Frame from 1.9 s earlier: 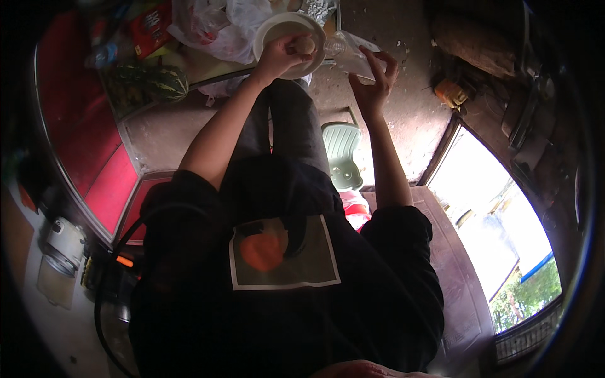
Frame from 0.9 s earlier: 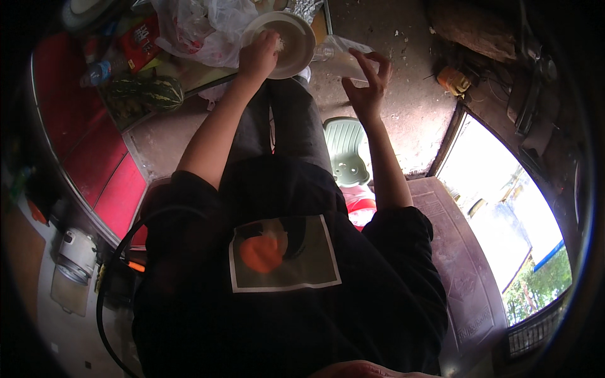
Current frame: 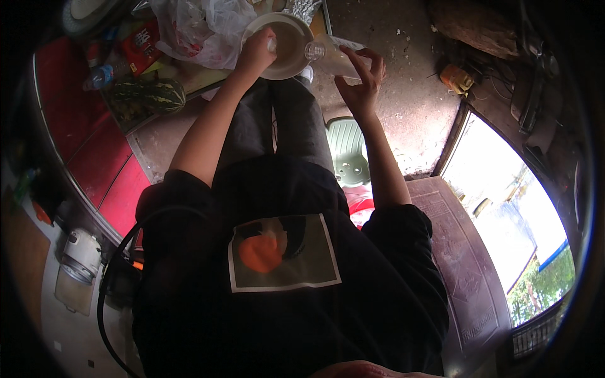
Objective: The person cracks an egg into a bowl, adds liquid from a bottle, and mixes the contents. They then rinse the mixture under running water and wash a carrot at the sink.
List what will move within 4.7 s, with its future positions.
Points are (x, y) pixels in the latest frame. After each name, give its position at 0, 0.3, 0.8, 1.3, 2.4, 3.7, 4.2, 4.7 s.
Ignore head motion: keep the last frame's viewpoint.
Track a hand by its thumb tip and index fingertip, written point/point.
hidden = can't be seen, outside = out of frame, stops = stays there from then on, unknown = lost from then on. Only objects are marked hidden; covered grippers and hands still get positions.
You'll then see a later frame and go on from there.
clear plastic bottle with white label: (339, 58) (337, 57) (339, 55) (343, 45) (335, 32) (347, 32) (355, 39) (366, 36)
white cap of clear bottle: (272, 43) (272, 43) (278, 46) (285, 49) (297, 45) (302, 41) (307, 39) (307, 41)
left hand: (274, 50)/(273, 35) (275, 51)/(273, 29) (271, 51)/(277, 30) (292, 60)/(291, 35) (307, 61)/(299, 38) (314, 54)/(304, 27) (319, 55)/(309, 26) (320, 57)/(312, 28)
right hand: (341, 74)/(343, 49) (340, 73)/(341, 48) (343, 73)/(343, 47) (336, 64)/(312, 47) (332, 63)/(301, 58) (349, 53)/(306, 45) (363, 61)/(342, 33) (363, 56)/(335, 41)

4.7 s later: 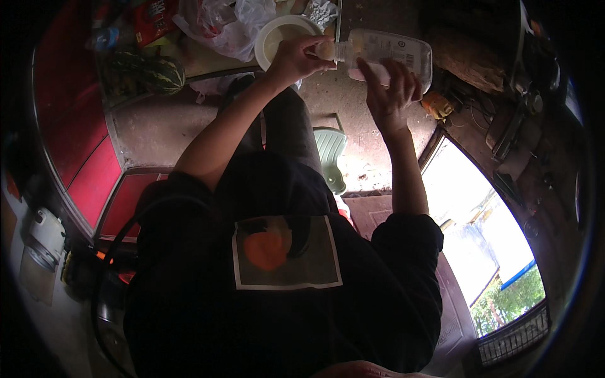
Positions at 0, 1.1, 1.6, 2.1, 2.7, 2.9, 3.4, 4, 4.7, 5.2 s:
clear plastic bottle with white label: (386, 59) (383, 64) (394, 59) (372, 66) (365, 74) (364, 75) (376, 70) (367, 60) (374, 60) (347, 72)
white cap of clear bottle: (325, 50) hidden (337, 47) (320, 46) (311, 49) (306, 49) (315, 54) (315, 55) (314, 56) (284, 49)
left hand: (335, 67)/(333, 39) (330, 60)/(336, 35) (346, 64)/(342, 33) (329, 64)/(324, 37) (319, 62)/(314, 39) (312, 60)/(307, 37) (323, 70)/(323, 43) (319, 67)/(320, 41) (319, 68)/(318, 43) (295, 60)/(284, 42)
right hand: (376, 75)/(360, 57) (357, 86)/(332, 62) (385, 78)/(363, 56) (370, 82)/(390, 58) (365, 87)/(380, 66) (363, 89)/(377, 67) (365, 86)/(355, 61) (349, 86)/(327, 70) (367, 78)/(360, 53) (346, 85)/(358, 62)

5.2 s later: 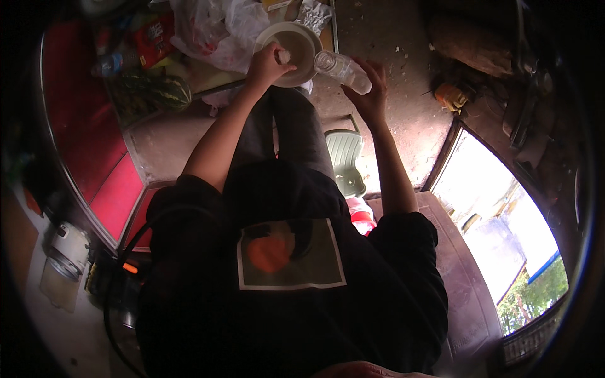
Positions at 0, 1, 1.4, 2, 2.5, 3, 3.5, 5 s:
clear plastic bottle with white label: (345, 72) (321, 66) (310, 60) (312, 60) (323, 60) (325, 58) (326, 58) (352, 68)
white cap of clear bottle: (283, 57) (279, 55) (259, 69) (252, 60) (263, 60) (263, 60) (265, 66) (291, 70)
left hand: (295, 66)/(282, 50) (300, 71)/(298, 45) (272, 67)/(255, 72) (267, 65)/(255, 56) (264, 62)/(265, 55) (262, 65)/(266, 58) (260, 57)/(266, 71) (291, 69)/(296, 64)
right hand: (346, 85)/(354, 60) (326, 79)/(333, 51) (307, 84)/(283, 69) (302, 82)/(278, 69) (303, 88)/(286, 80) (308, 88)/(288, 80) (315, 87)/(286, 92) (339, 93)/(316, 94)

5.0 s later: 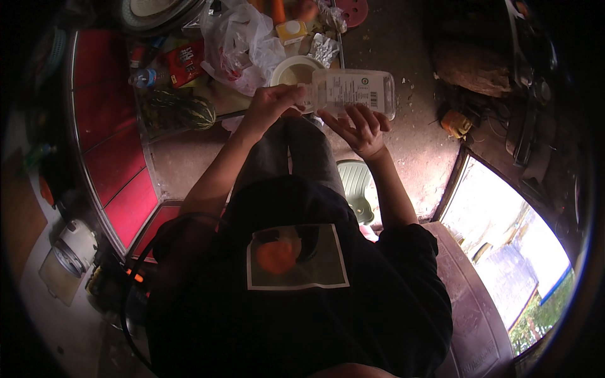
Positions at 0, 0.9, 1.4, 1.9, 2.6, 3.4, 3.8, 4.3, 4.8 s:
clear plastic bottle with white label: (351, 93) (349, 93) (347, 93) (346, 90) (356, 84) (392, 81) (408, 84) (388, 83) (372, 90)
white cap of clear bottle: (302, 95) (299, 93) (298, 95) (297, 91) (305, 87) (342, 78) (363, 77) (381, 71) (372, 79)
left hand: (302, 94)/(306, 91) (293, 84)/(297, 85) (293, 84)/(297, 88) (295, 83)/(298, 82) (295, 78)/(299, 81) (342, 89)/(341, 68) (363, 86)/(361, 65) (391, 94)/(386, 57) (377, 108)/(389, 72)
right hand: (341, 115)/(321, 114) (338, 115)/(315, 113) (333, 116)/(314, 116) (330, 114)/(314, 112) (340, 106)/(323, 105) (384, 104)/(368, 103) (393, 104)/(384, 103) (380, 105)/(400, 72) (381, 108)/(385, 64)

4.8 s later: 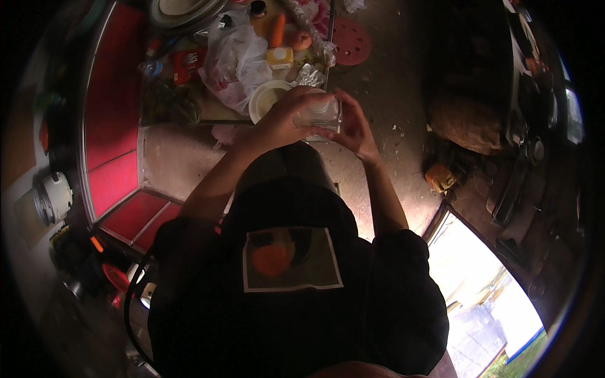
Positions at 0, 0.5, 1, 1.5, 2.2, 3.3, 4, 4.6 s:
clear plastic bottle with white label: (319, 115) (304, 133) (293, 162) (296, 160) (214, 106) (147, 110) stops
white cap of clear bottle: (319, 104) (315, 128) (322, 145) (330, 145) (220, 98) (143, 111) stops
left hand: (322, 133)/(333, 99) (308, 150)/(322, 124) (298, 171)/(307, 104) (310, 168)/(317, 103) (223, 114)/(199, 94) (153, 107)/(139, 110) (252, 87)/(250, 73) (208, 101)/(203, 88)
right hand: (327, 134)/(337, 93) (319, 144)/(311, 114) (336, 153)/(312, 136) (336, 145)/(330, 129) (245, 101)/(254, 75) (261, 64)/(264, 51) (231, 68)/(253, 62) (246, 41)/(244, 46)

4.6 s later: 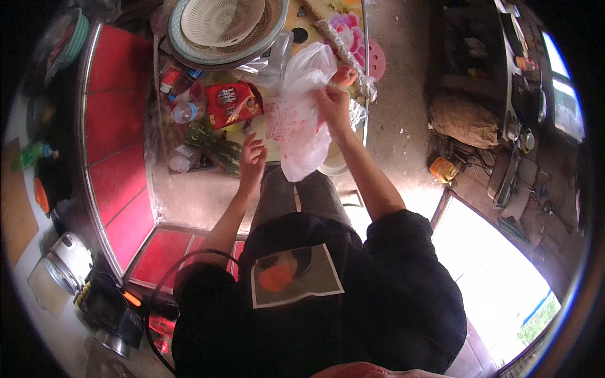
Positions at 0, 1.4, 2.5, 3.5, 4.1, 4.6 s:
white plastic bag with red print: (302, 112) (312, 18) (309, 36) (310, 55) stops
small bottle of yellow liquid: (333, 99) (333, 99) (333, 99) (333, 99) (340, 100) (372, 179)
white cap of yellow bottle: (341, 99) (341, 99) (341, 99) (341, 99) (342, 95) (366, 179)
left hand: (267, 150)/(255, 134) (244, 186)/(225, 169) (258, 186)/(242, 169) (311, 151)/(307, 133) (329, 129)/(319, 109) (363, 190)/(374, 171)
right hand: (317, 91)/(313, 95) outside outside (324, 105)/(331, 81) (341, 116)/(350, 92) (370, 193)/(370, 167)

